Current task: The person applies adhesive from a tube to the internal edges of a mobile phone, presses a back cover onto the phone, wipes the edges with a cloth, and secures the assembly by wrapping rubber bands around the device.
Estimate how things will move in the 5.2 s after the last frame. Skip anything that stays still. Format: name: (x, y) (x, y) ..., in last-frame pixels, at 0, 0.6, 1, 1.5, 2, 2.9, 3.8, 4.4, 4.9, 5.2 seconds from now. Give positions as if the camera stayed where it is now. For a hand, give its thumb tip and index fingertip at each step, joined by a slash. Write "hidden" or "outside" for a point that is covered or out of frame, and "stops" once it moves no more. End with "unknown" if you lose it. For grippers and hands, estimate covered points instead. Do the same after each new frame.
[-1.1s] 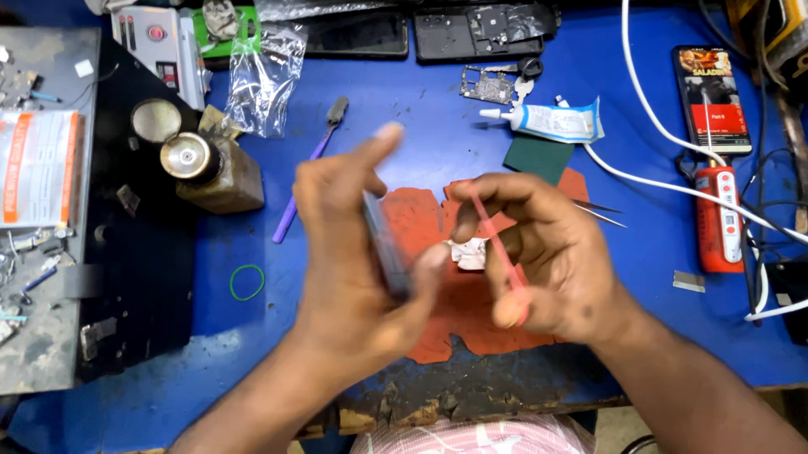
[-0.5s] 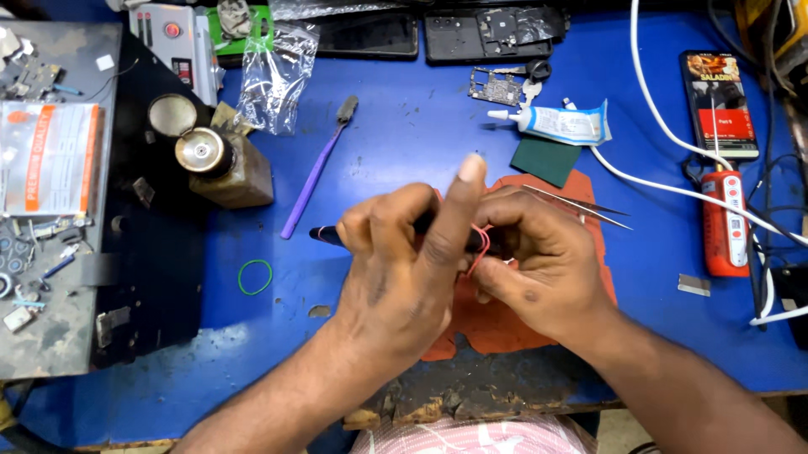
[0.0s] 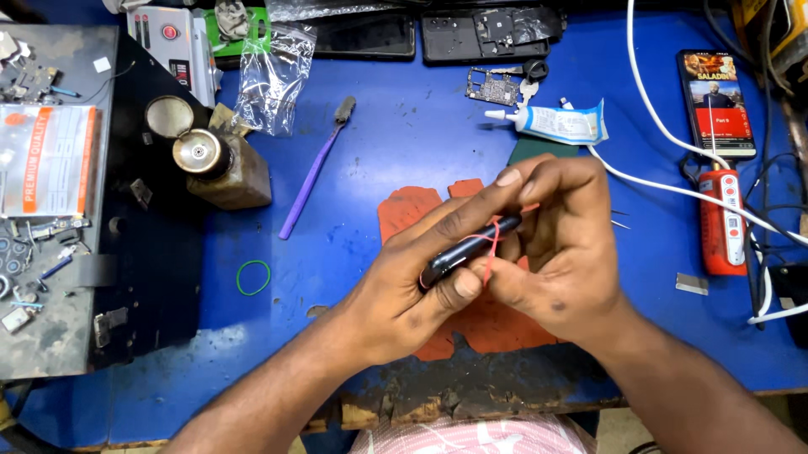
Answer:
black Samsung smartphone: (470, 248) (372, 198) (398, 221) (360, 193) (424, 170) (347, 165) (323, 166) (410, 156) (407, 160) (363, 177)
pink rubber band: (492, 240) (365, 198) (424, 232) (381, 189) (425, 178) (361, 174) (347, 162) (402, 156) (412, 160) (367, 171)
purple toothbrush: (317, 169) (317, 169) (317, 169) (317, 169) (317, 169) (317, 169) (317, 169) (317, 169) (317, 169) (315, 129)
left hand: (485, 284)/(497, 177) (389, 193)/(326, 112) (407, 207)/(403, 131) (365, 164)/(354, 114) (403, 200)/(397, 139) (392, 178)/(384, 123) (310, 160)/(320, 108) (394, 177)/(384, 131) (392, 164)/(381, 124) (357, 158)/(326, 104)
right hand: (487, 268)/(526, 211) (407, 302)/(402, 272) (456, 267)/(477, 239) (483, 250)/(502, 227) (466, 251)/(491, 223) (464, 291)/(465, 257) (416, 309)/(396, 261) (463, 233)/(460, 182) (464, 221)/(453, 188) (508, 184)/(504, 166)

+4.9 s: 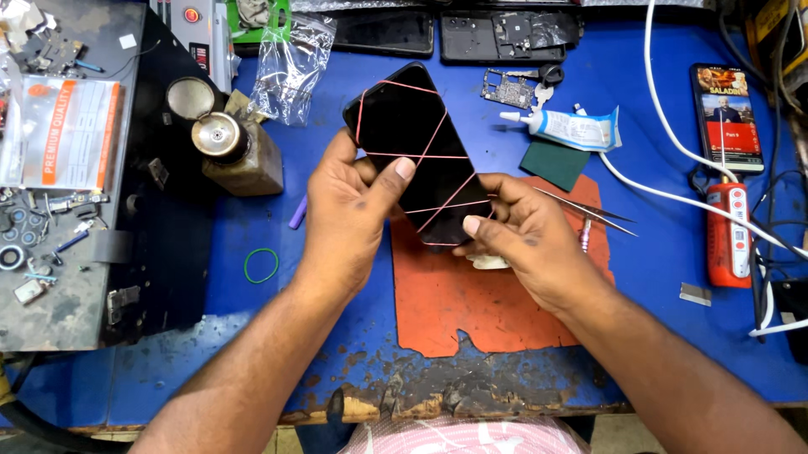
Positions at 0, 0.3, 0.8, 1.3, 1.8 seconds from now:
black Samsung smartphone: (418, 156) (373, 173) (368, 160) (373, 153) (364, 160)
pink rubber band: (423, 156) (377, 167) (374, 155) (384, 148) (366, 149)
blue and white adhesive tube: (573, 129) (573, 129) (600, 121) (630, 127) (635, 115)
purple toothbrush: (302, 209) (312, 159) (329, 79) (304, 137) (304, 137)
dark green square pad: (554, 163) (554, 163) (554, 163) (551, 147) (591, 139)
left hand: (404, 159)/(394, 121) (368, 154)/(340, 100) (365, 148)/(327, 85) (404, 174)/(393, 125) (465, 234)/(468, 195)
right hand: (471, 219)/(461, 188) (515, 186)/(511, 168) (586, 137)/(604, 106) (550, 161)/(562, 118) (606, 116)/(615, 91)

